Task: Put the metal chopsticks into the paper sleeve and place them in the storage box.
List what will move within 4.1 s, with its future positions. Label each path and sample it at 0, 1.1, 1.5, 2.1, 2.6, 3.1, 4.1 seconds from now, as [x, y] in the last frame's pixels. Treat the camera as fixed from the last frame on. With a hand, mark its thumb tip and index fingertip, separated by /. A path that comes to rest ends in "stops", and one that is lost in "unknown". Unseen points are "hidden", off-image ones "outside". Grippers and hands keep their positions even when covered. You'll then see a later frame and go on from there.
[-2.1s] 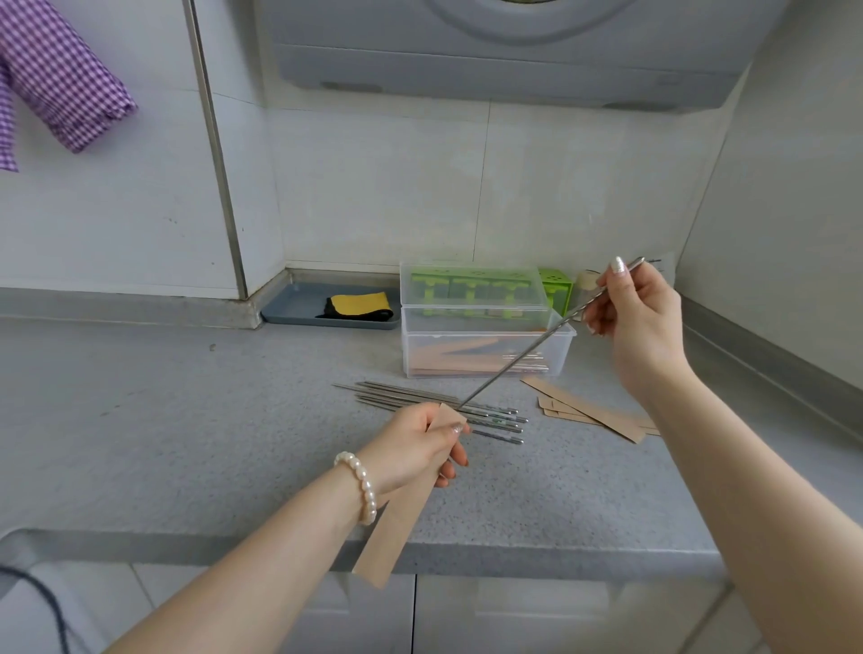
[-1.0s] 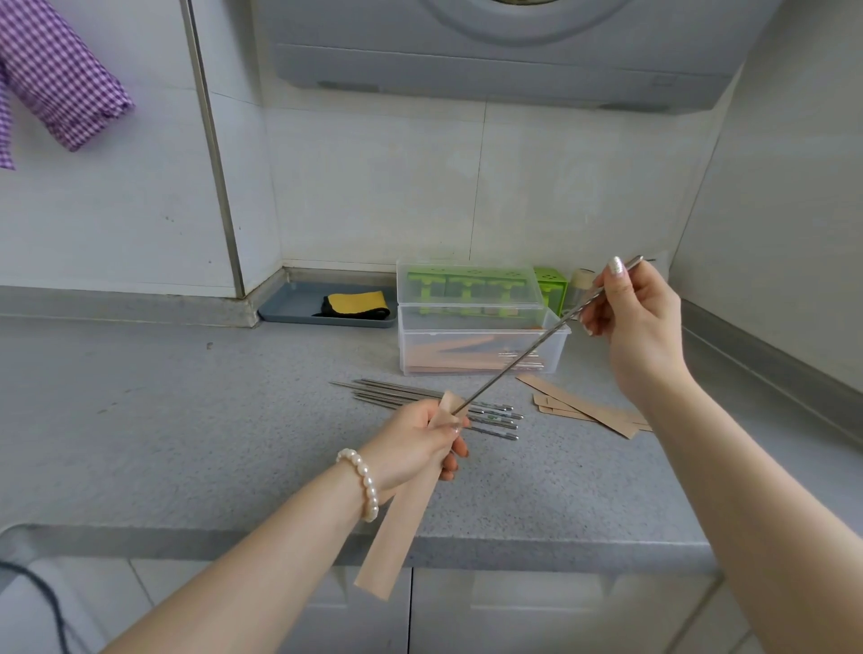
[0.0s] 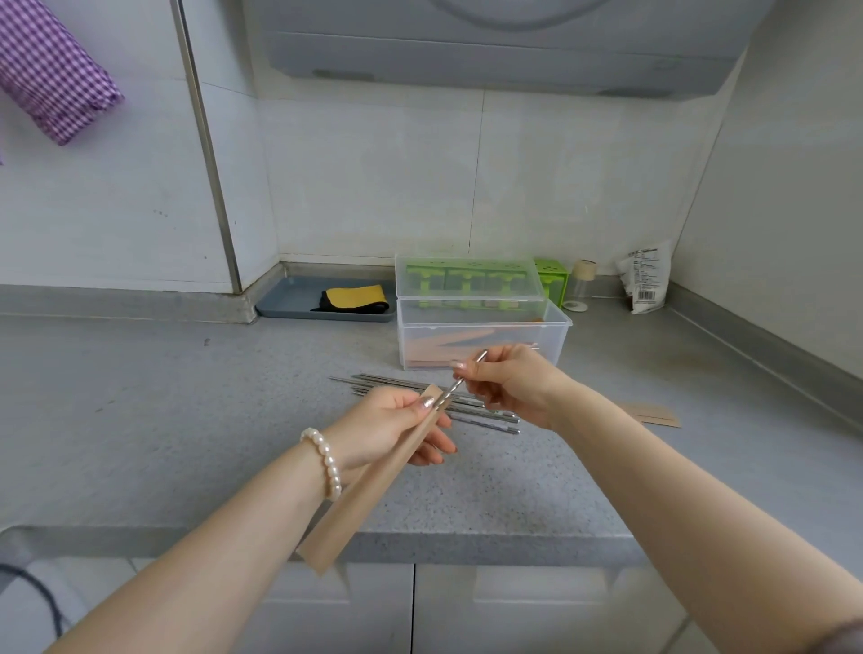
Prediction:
brown paper sleeve: [374, 480] [369, 478] [389, 479] [401, 486] [403, 487] [395, 486] [474, 327]
metal chopstick: [411, 440] [390, 447] [414, 450] [430, 457] [426, 458] [418, 458] [504, 315]
metal chopstick: hidden [452, 379] [545, 324] [517, 370] [448, 433] [425, 455] [505, 317]
left hand: [433, 399]/[448, 427] [417, 419]/[428, 423] [441, 433]/[451, 431] [458, 446]/[466, 444] [461, 438]/[469, 440] [452, 440]/[461, 440] [424, 412]/[436, 427]
right hand: [449, 371]/[462, 380] [516, 382]/[515, 390] [615, 263]/[608, 282] [561, 300]/[560, 324] [494, 354]/[514, 341] [495, 363]/[486, 379] [571, 297]/[569, 293]

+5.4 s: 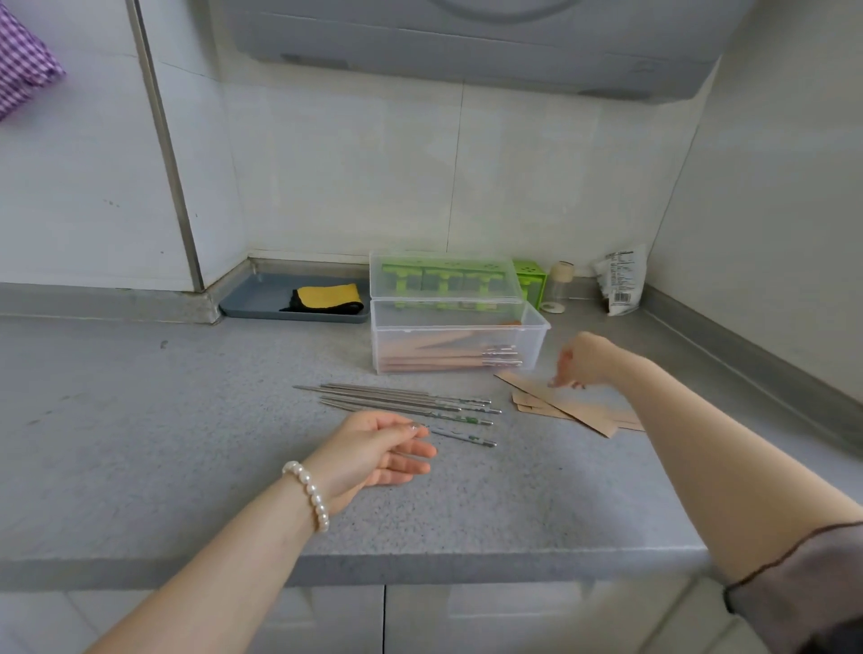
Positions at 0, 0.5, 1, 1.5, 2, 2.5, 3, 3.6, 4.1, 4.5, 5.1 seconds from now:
brown paper sleeve: [556, 402] [566, 408] [571, 416] [447, 436] [363, 528] [371, 537] [324, 517] [325, 520] [343, 554] [367, 607] [356, 618]
brown paper sleeve: [574, 409] [574, 409] [574, 409] [574, 409] [577, 423] [530, 392] stops
brown paper sleeve: hidden hidden hidden [598, 438] [577, 430] [530, 396] hidden hidden [529, 402] stops
metal chopstick: hidden hidden hidden hidden hidden hidden hidden [406, 389] [507, 314] [517, 354] [531, 343]
left hand: [417, 429]/[427, 436] [426, 438]/[438, 445] [433, 436]/[444, 444] [441, 379]/[450, 394] [415, 408]/[428, 416] [413, 414]/[438, 427] [377, 426]/[389, 423] [382, 431]/[396, 428] [411, 433]/[428, 441] [448, 475]/[459, 468] [438, 454]/[456, 450]
right hand: [550, 384]/[565, 381] [558, 419]/[571, 401] [556, 424]/[561, 411] [456, 420]/[445, 416] [571, 421]/[563, 420] [509, 395]/[513, 401] [469, 384]/[467, 385] [482, 395]/[478, 395] [582, 271]/[577, 287] [591, 268]/[578, 297] [614, 256]/[597, 288]

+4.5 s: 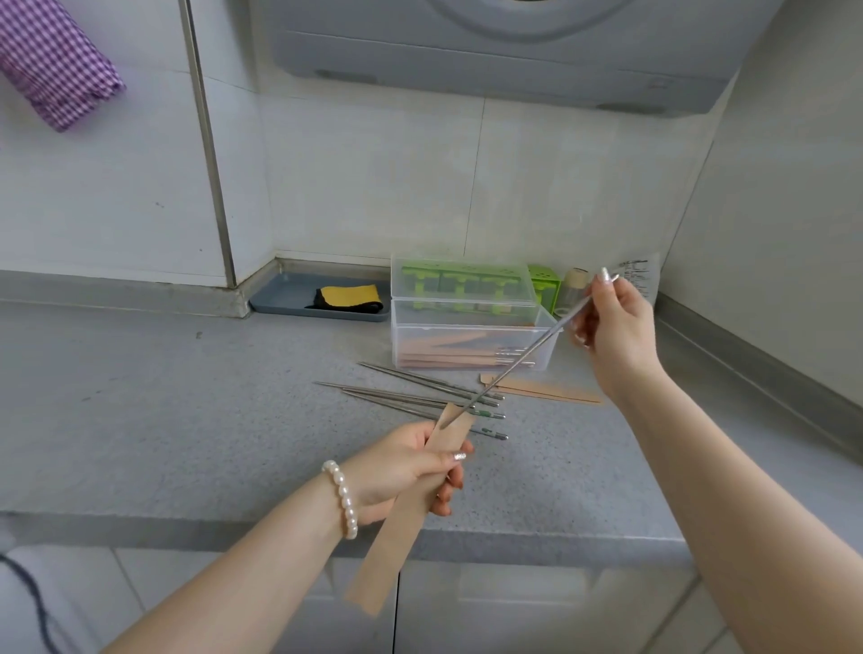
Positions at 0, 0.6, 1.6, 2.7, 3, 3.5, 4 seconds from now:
brown paper sleeve: [411, 508] [406, 513] [406, 517] [391, 533] [379, 520] [367, 519] [372, 521]
metal chopstick: [530, 351] [544, 339] [544, 345] [422, 477] [403, 470] [384, 470] [388, 474]
left hand: [463, 459]/[473, 453] [454, 439]/[471, 437] [441, 421]/[464, 436] [443, 420]/[466, 455] [425, 412]/[447, 443] [404, 407]/[433, 438] [414, 427]/[435, 438]
right hand: [602, 272]/[589, 298] [624, 260]/[607, 289] [613, 274]/[600, 306] [450, 383]/[459, 400] [499, 343]/[497, 360] [479, 407]/[490, 406] [494, 396]/[496, 398]

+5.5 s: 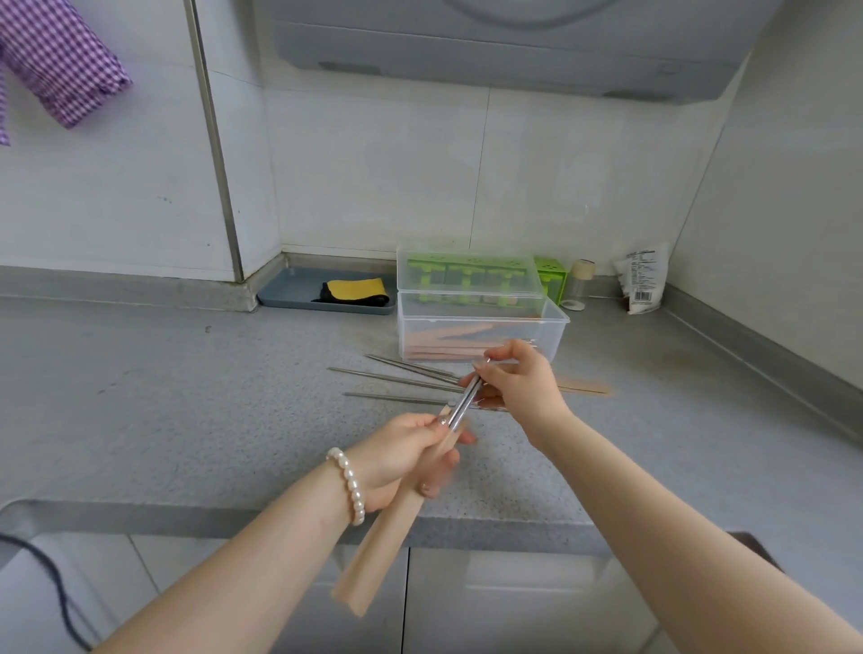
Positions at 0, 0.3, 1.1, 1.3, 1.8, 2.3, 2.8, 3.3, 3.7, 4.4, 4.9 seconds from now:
brown paper sleeve: [398, 516] [394, 518] [521, 286] [471, 323] hidden hidden hidden hidden hidden hidden hidden
brown paper sleeve: [561, 384] [561, 384] [561, 384] [561, 384] [561, 384] [545, 364] [519, 315] [409, 406] [378, 437] [393, 456] [414, 487]
metal chopstick: [419, 472] [415, 475] [550, 285] [500, 310] hidden hidden hidden hidden hidden hidden hidden
metal chopstick: [430, 460] [421, 474] [550, 286] [501, 309] hidden hidden hidden hidden hidden hidden hidden
metal chopstick: [430, 402] [430, 402] [430, 402] [430, 402] [430, 402] [430, 402] [430, 402] [430, 402] [431, 402] [525, 355] [538, 357]
left hand: [453, 426]/[475, 445] [446, 425]/[468, 442] [377, 358]/[410, 396] [389, 374]/[422, 414] [396, 378]/[425, 413] [396, 381]/[423, 414] [403, 375]/[421, 391] [441, 375]/[436, 400] [394, 396]/[411, 389] [421, 411]/[438, 411] [453, 440]/[468, 432]
right hand: [479, 361]/[486, 360] [475, 362]/[465, 381] [617, 287]/[626, 287] [564, 291]/[565, 288] [524, 348]/[524, 351] [531, 372]/[525, 375] [516, 304]/[519, 313] [438, 369]/[429, 360] [490, 412]/[501, 407] [601, 302]/[592, 315] [630, 279]/[607, 304]

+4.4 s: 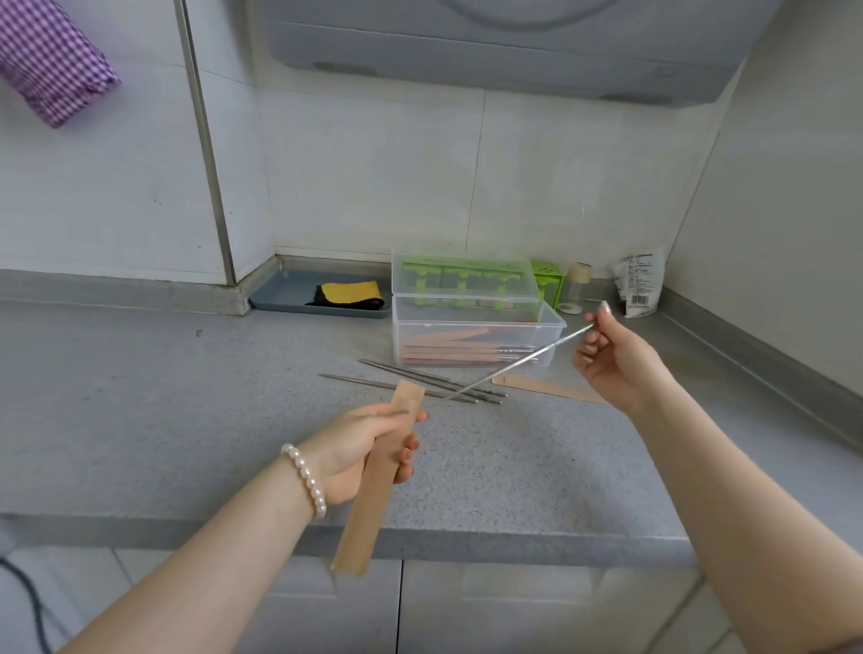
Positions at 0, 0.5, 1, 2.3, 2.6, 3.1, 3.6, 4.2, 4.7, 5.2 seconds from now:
brown paper sleeve: [379, 477] [398, 507] [394, 512] [400, 511] [389, 515] [379, 509] [360, 505] [363, 495] [390, 497] [395, 497]
metal chopstick: [520, 361] [533, 363] [533, 357] [495, 401] [445, 446] [407, 466] [387, 466] [387, 456] [416, 459] [425, 461]
metal chopstick: [399, 388] [399, 388] [399, 388] [399, 388] [399, 388] [399, 388] [399, 388] [407, 364] [513, 354] [490, 384]
left hand: [414, 419]/[431, 419] [447, 449]/[462, 441] [440, 437]/[461, 443] [454, 438]/[470, 463] [444, 434]/[460, 459] [423, 422]/[440, 446] [410, 445]/[422, 450] [404, 441]/[421, 442] [434, 452]/[451, 447] [444, 452]/[462, 452]
right hand: [598, 307]/[588, 320] [627, 284]/[604, 309] [627, 278]/[604, 302] [549, 309]/[549, 336] [496, 357]/[493, 387] [470, 357]/[464, 374] [461, 392]/[465, 388] [475, 358]/[472, 365] [588, 267]/[578, 292] [549, 295]/[539, 316]

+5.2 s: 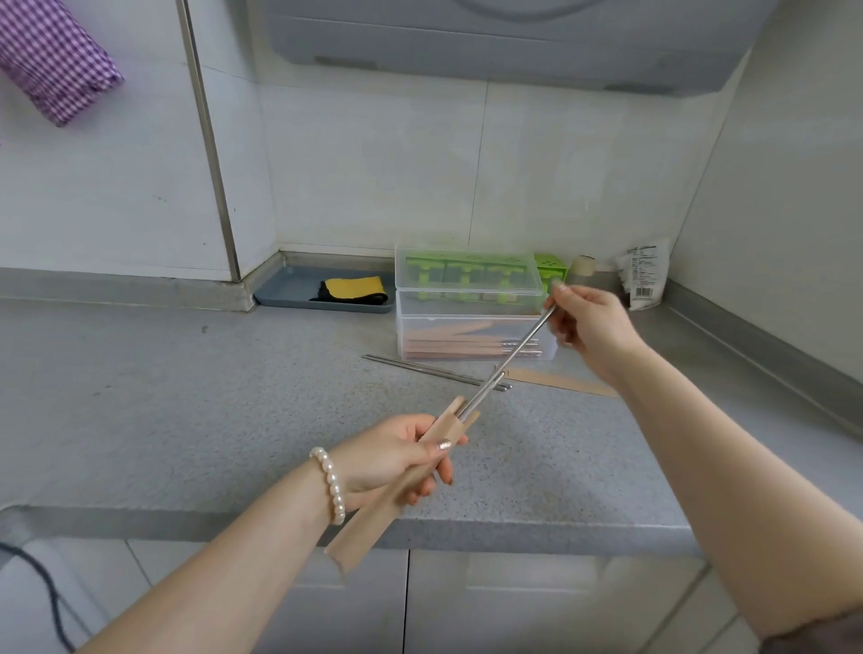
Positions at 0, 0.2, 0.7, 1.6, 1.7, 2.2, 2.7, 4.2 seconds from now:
brown paper sleeve: [402, 488] [403, 485] [400, 486] [453, 332] [453, 332] hidden hidden hidden
brown paper sleeve: [562, 382] [562, 382] [562, 382] [562, 382] [562, 382] [562, 382] [550, 381] [405, 410]
metal chopstick: [495, 376] [441, 433] [425, 454] hidden hidden hidden hidden hidden
left hand: [449, 443]/[467, 444] [453, 431]/[467, 441] [448, 421]/[463, 438] [389, 386]/[406, 405] [390, 387]/[408, 406] [405, 388]/[424, 405] [408, 385]/[426, 400] [420, 391]/[432, 384]
right hand: [553, 287]/[543, 308] [503, 331]/[489, 349] [476, 364]/[464, 381] [538, 291]/[539, 309] [539, 281]/[541, 299] [501, 371]/[545, 384] [510, 379]/[518, 361] [491, 372]/[487, 381]

